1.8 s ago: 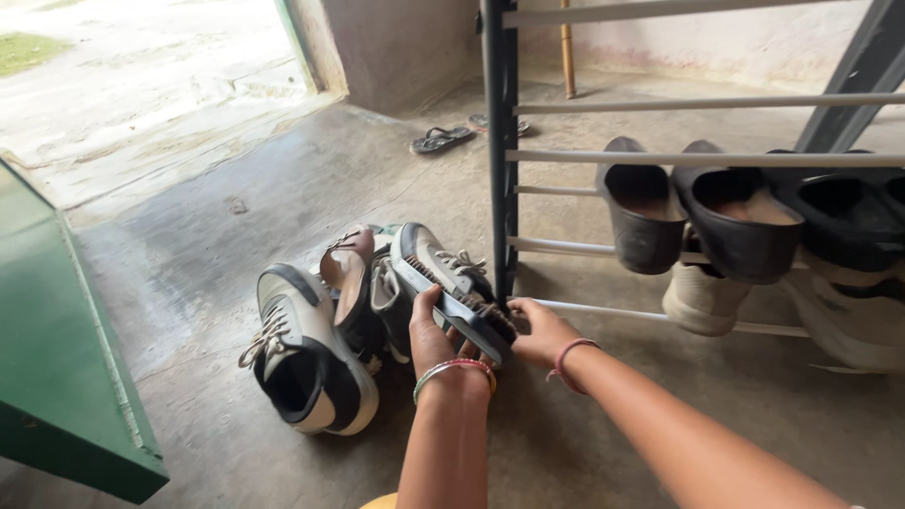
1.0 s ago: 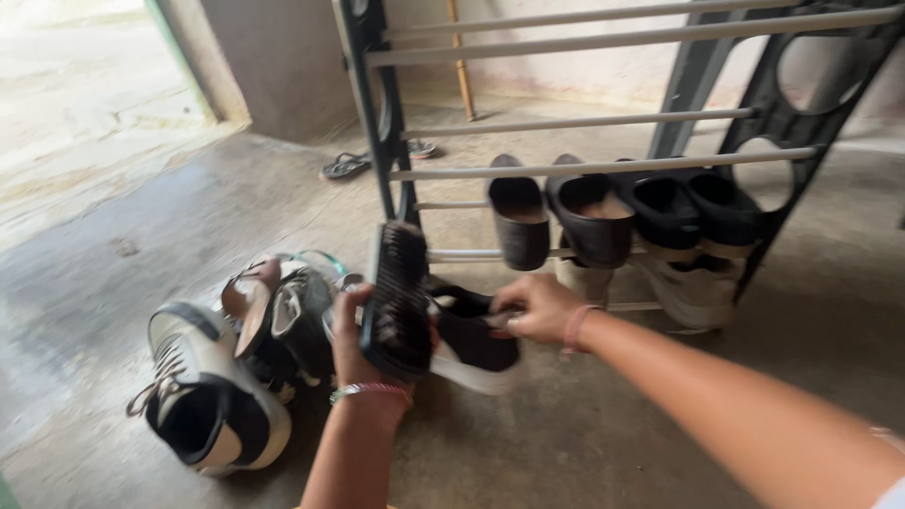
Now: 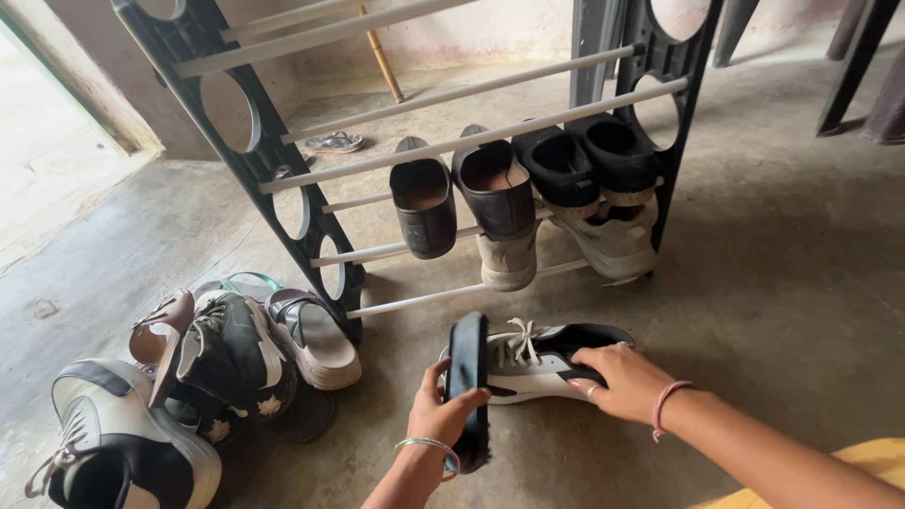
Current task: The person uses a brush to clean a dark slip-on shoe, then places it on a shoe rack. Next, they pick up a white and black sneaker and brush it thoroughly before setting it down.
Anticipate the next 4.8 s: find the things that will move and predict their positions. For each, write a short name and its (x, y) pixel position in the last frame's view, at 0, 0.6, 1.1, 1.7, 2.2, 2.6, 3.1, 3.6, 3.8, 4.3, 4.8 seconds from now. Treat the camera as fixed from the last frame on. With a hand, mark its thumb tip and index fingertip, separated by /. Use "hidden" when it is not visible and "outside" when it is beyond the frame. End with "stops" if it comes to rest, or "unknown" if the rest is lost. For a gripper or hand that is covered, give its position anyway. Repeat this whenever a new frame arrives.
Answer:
black shoe brush: (470, 389) (536, 373) (511, 363) (581, 371) (586, 371) (498, 377) (492, 373) (508, 366) (494, 373) (574, 360) (636, 384)
white and black sneaker: (540, 363) (595, 374) (613, 374) (622, 371) (629, 358) (624, 358) (615, 359) (593, 372) (593, 355) (651, 383) (637, 369)
left hand: (486, 392)/(446, 359) (552, 407)/(526, 346) (534, 382)/(510, 336) (594, 414)/(570, 350) (591, 416)/(577, 354) (524, 376)/(503, 339) (515, 380)/(499, 339) (534, 381)/(513, 337) (521, 385)/(500, 343) (593, 405)/(579, 341) (653, 443)/(638, 363)
right hand: (577, 382)/(576, 358) (606, 313)/(608, 347) (654, 300)/(621, 329) (665, 350)/(624, 364) (624, 424)/(617, 394) (618, 432)/(616, 392) (613, 449)/(609, 403) (618, 436)/(600, 378) (645, 394)/(639, 355) (690, 324)/(692, 342) (691, 316)/(691, 335)

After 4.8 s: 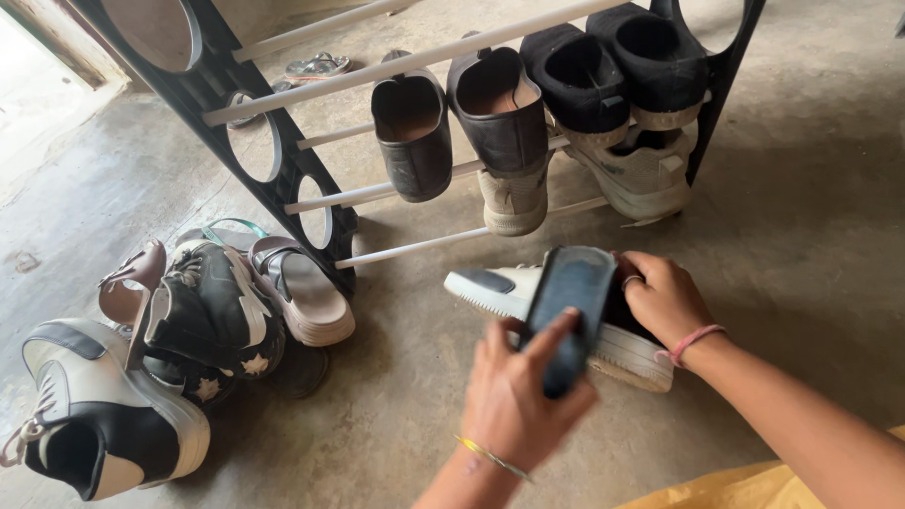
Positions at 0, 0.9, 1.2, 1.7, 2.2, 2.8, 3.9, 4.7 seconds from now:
black shoe brush: (560, 336) (470, 340) (539, 351) (550, 377) (554, 386) (545, 365) (469, 349) (547, 384)
left hand: (581, 393)/(560, 314) (502, 348)/(477, 293) (565, 418)/(559, 330) (576, 424)/(565, 333) (572, 414)/(559, 330) (571, 419)/(561, 334) (498, 367)/(477, 305) (571, 436)/(560, 343)
right hand: (614, 257)/(618, 275) (604, 279)/(614, 277) (606, 282)/(614, 281) (607, 291)/(608, 284) (612, 286)/(610, 283) (608, 284)/(617, 287) (610, 285)/(618, 287) (615, 276)/(625, 280)

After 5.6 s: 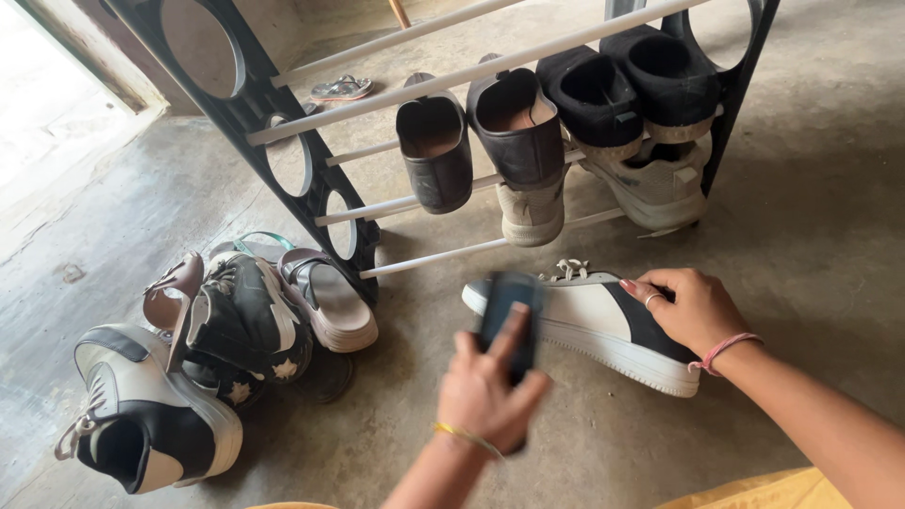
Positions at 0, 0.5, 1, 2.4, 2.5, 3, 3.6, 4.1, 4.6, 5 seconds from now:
black shoe brush: (506, 356) (465, 373) (502, 370) (523, 374) (528, 375) (504, 350) (474, 352) (494, 353) (508, 370) (504, 363)
white and black sneaker: (591, 327) (589, 327) (596, 330) (603, 347) (602, 350) (586, 340) stops
left hand: (544, 380)/(520, 309) (482, 342)/(455, 318) (522, 361)/(488, 327) (545, 385)/(513, 327) (551, 385)/(522, 327) (522, 361)/(505, 315) (508, 349)/(504, 319) (521, 367)/(530, 345) (535, 361)/(487, 327) (531, 362)/(502, 321)
right hand: (625, 285)/(634, 288) (641, 301)/(650, 298) (625, 300)/(638, 299) (615, 302)/(602, 312) (615, 297)/(605, 312) (617, 291)/(604, 309) (609, 280)/(587, 307) stops

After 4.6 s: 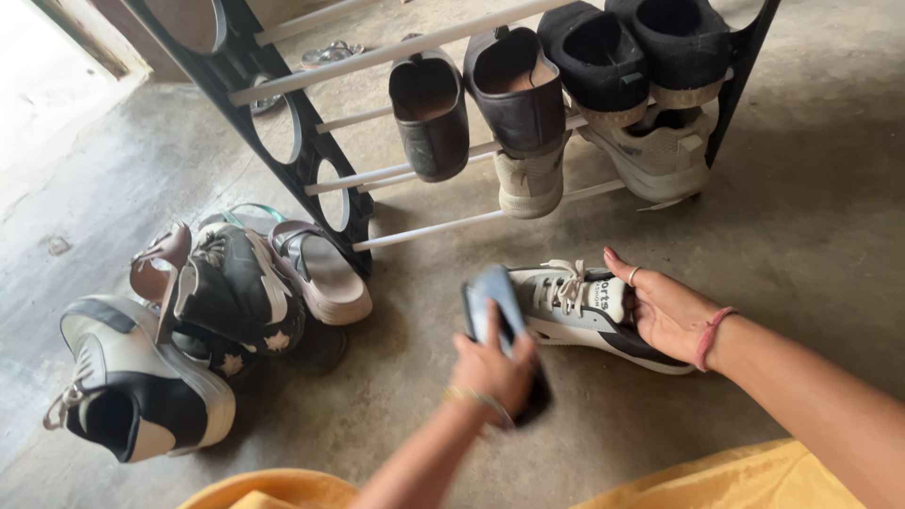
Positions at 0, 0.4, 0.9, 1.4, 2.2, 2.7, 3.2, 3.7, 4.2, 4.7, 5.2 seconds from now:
black shoe brush: (506, 346) (501, 339) (522, 363) (547, 386) (538, 371) (543, 378) (521, 358) (523, 328) (540, 304) (490, 311) (462, 326)
white and black sneaker: (584, 314) (585, 312) (585, 313) (587, 312) (586, 313) (586, 313) (589, 310) (592, 267) (590, 250) (592, 260) (588, 258)
left hand: (533, 337)/(484, 303) (529, 338)/(500, 296) (550, 357)/(493, 316) (557, 393)/(552, 358) (549, 366)/(539, 341) (541, 361)/(548, 348) (527, 350)/(518, 324) (537, 321)/(508, 276) (551, 315)/(529, 256) (500, 291)/(489, 262) (467, 293)/(455, 279)
right hand: (608, 254)/(586, 279) (608, 255)/(586, 276) (606, 256)/(587, 277) (605, 262)/(585, 272) (604, 264)/(587, 277) (601, 265)/(587, 277) (619, 260)/(602, 271) (587, 309)/(589, 308) (603, 328)/(593, 306) (580, 328)/(590, 324) (579, 321)/(587, 316)

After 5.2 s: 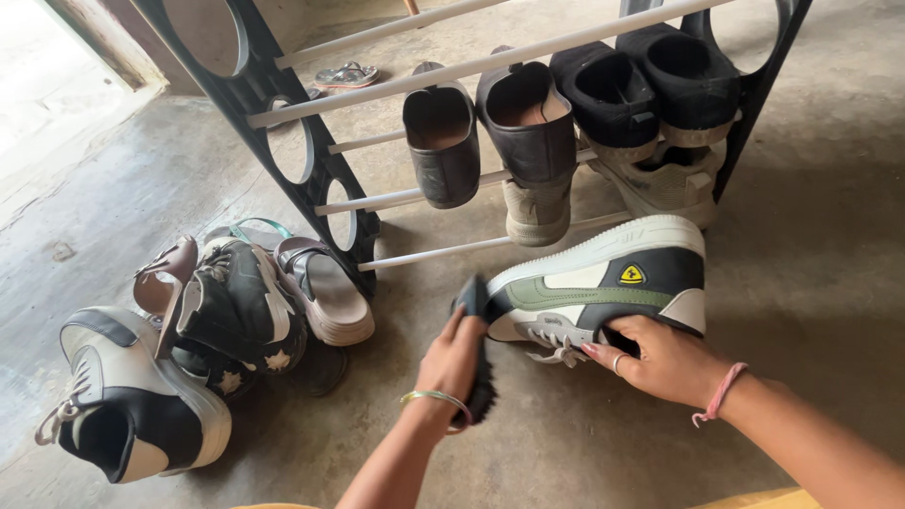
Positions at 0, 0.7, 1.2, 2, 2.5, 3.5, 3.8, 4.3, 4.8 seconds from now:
black shoe brush: (471, 351) (545, 351) (485, 347) (567, 346) (537, 340) (467, 359) (479, 351) (489, 354) (519, 357)
white and black sneaker: (600, 288) (606, 283) (599, 291) (595, 285) (596, 284) (603, 291) (592, 350) (596, 349) (591, 340)
left hand: (478, 319)/(465, 302) (553, 360)/(531, 301) (493, 321)/(479, 298) (578, 351)/(550, 276) (552, 357)/(526, 292) (463, 319)/(477, 351) (485, 314)/(468, 300) (516, 354)/(488, 308) (543, 354)/(517, 303)
right hand: (589, 351)/(597, 347) (606, 354)/(599, 338) (590, 360)/(595, 350) (602, 363)/(584, 341) (597, 354)/(596, 345) (591, 328)/(592, 334) (643, 265)/(592, 322) (658, 258)/(594, 321) (654, 255)/(589, 315)

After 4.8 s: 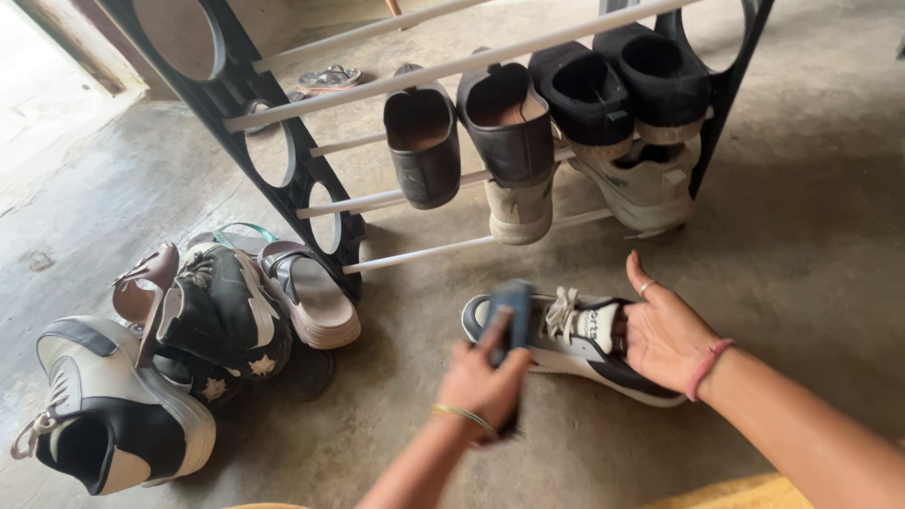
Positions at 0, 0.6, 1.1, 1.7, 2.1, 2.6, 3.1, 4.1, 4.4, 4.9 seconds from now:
black shoe brush: (505, 359) (468, 358) (486, 363) (509, 366) (533, 362) (562, 388) (499, 371) (464, 367) (547, 377) (556, 379)
left hand: (528, 356)/(502, 305) (495, 347)/(466, 306) (510, 359)/(489, 309) (528, 361)/(510, 310) (566, 366)/(540, 305) (596, 405)/(573, 326) (532, 370)/(502, 313) (498, 360)/(466, 309) (570, 419)/(557, 345) (581, 421)/(566, 336)
right hand: (634, 255)/(574, 315) (636, 256)/(576, 315) (638, 261)/(581, 314) (639, 259)/(578, 317) (655, 262)/(577, 320) (651, 255)/(582, 323) (634, 256)/(564, 317) (602, 317)/(600, 322) (614, 309)/(621, 314) (624, 297)/(626, 305)

